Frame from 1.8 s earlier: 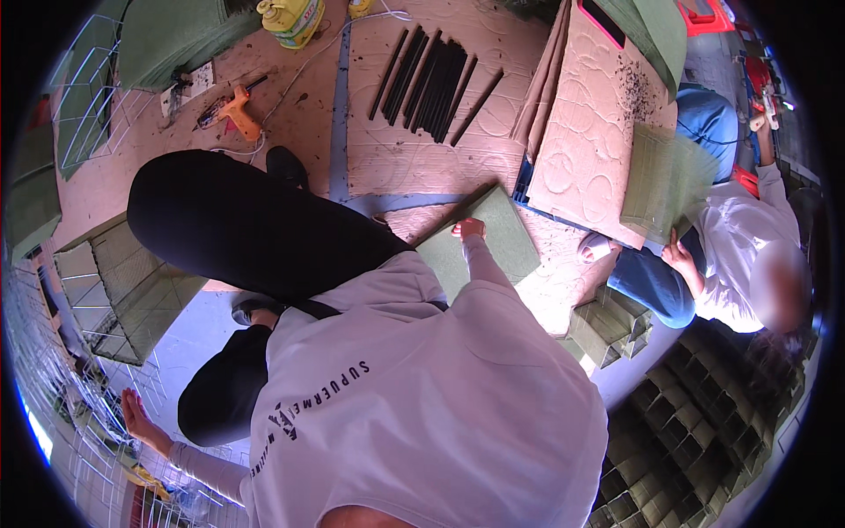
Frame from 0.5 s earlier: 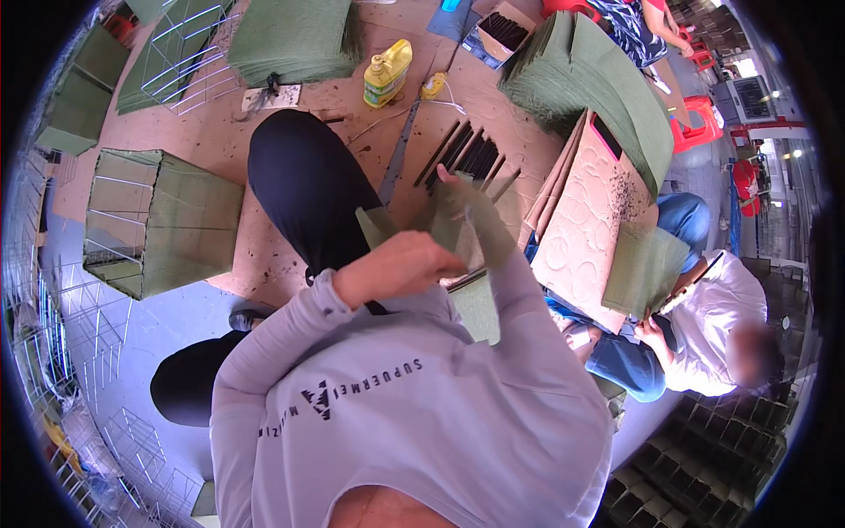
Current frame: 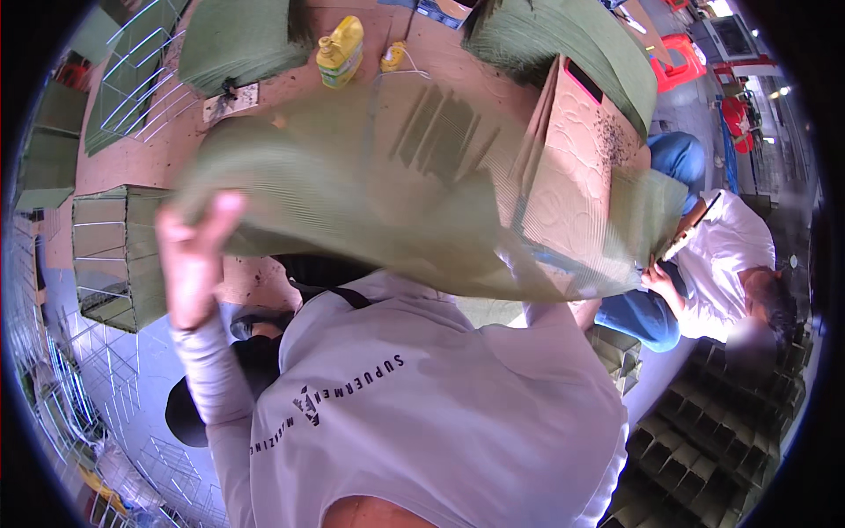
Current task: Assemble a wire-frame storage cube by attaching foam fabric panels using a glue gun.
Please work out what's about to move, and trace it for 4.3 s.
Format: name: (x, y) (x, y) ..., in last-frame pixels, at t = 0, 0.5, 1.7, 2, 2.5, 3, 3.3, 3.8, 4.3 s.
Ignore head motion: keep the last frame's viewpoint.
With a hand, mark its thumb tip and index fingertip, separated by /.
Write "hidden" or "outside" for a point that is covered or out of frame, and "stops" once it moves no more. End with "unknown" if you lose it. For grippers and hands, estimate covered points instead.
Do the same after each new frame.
green mesh fabric sheet: (389, 198) (162, 227) (85, 355) (93, 340) (128, 326) (100, 271) (107, 259) stops
left hand: (224, 208)/(228, 196) (73, 301)/(68, 285) (57, 378)/(62, 371) (61, 365)/(66, 357) (126, 391)/(123, 388) (50, 292)/(50, 292) (61, 281)/(61, 282) (68, 272)/(68, 271) (82, 321)/(89, 330)
right hand: (472, 248)/(477, 238) (437, 174)/(438, 168) (125, 309)/(109, 285) (175, 310)/(143, 291) (167, 235)/(163, 232) (117, 180)/(128, 181) (122, 175)/(132, 172) (124, 176)/(139, 157) (122, 171)/(131, 163)

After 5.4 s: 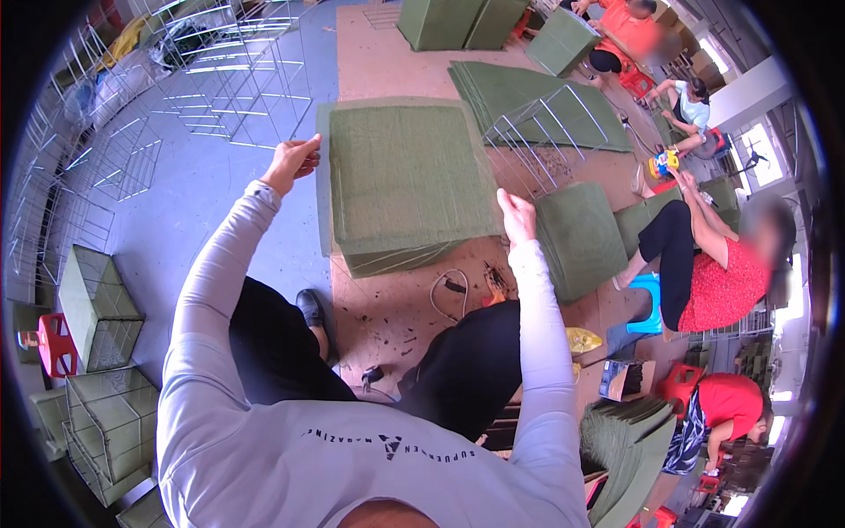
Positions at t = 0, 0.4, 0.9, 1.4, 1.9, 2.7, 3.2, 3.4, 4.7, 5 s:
green mesh fabric sheet: (404, 172) (404, 172) (406, 173) (405, 174) (404, 174) (406, 172) (406, 172) (405, 171) (417, 170) (422, 171)
left hand: (317, 136)/(316, 149) (322, 179)/(319, 188) (324, 203)/(318, 215) (327, 224)/(317, 238) (329, 225)/(318, 240) (335, 243)/(326, 253) (334, 244)/(326, 252) (332, 243)/(324, 251) (320, 182)/(325, 195) (341, 106)/(335, 104)
right hand: (495, 192)/(496, 205) (494, 198)/(493, 205) (496, 205)/(498, 213) (497, 216)/(503, 228) (497, 219)/(503, 231) (493, 224)/(504, 237) (493, 225)/(503, 235) (492, 224)/(502, 234) (540, 207)/(504, 219) (533, 212)/(498, 215)

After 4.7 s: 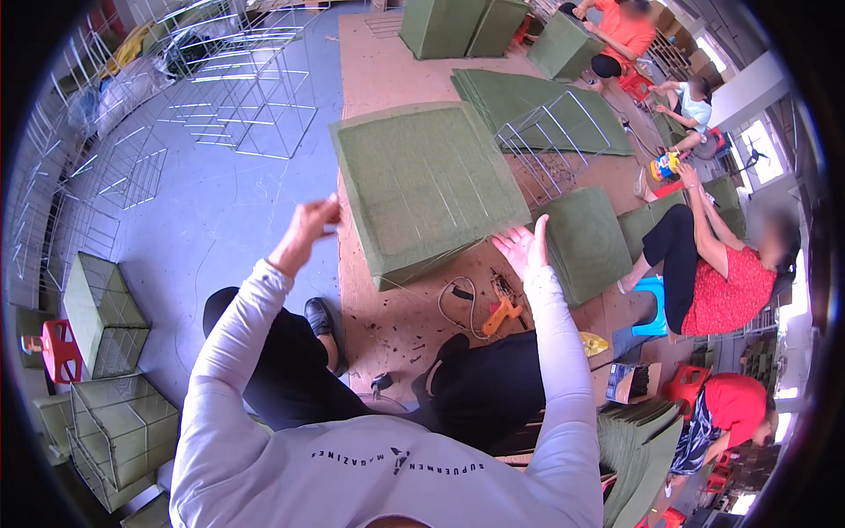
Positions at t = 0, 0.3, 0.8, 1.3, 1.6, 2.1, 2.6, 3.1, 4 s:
orange glue gun: (503, 312) (503, 312) (503, 312) (503, 312) (503, 312) (503, 312) (503, 312) (503, 312) (600, 277)
left hand: (332, 192)/(336, 205) (351, 116)/(345, 115) (343, 148)/(334, 137) (380, 231)/(382, 196) (398, 281)/(419, 266) (410, 280)/(422, 253) (378, 222)/(368, 177) (390, 280)/(402, 229) (392, 268)/(405, 255)
right hand: (548, 215)/(512, 227) (540, 219)/(506, 223) (542, 201)/(507, 196) (510, 183)/(507, 188) (509, 180)/(505, 184) (523, 189)/(518, 192) (464, 224)/(496, 197) (516, 297)/(521, 303) (578, 284)/(578, 280)

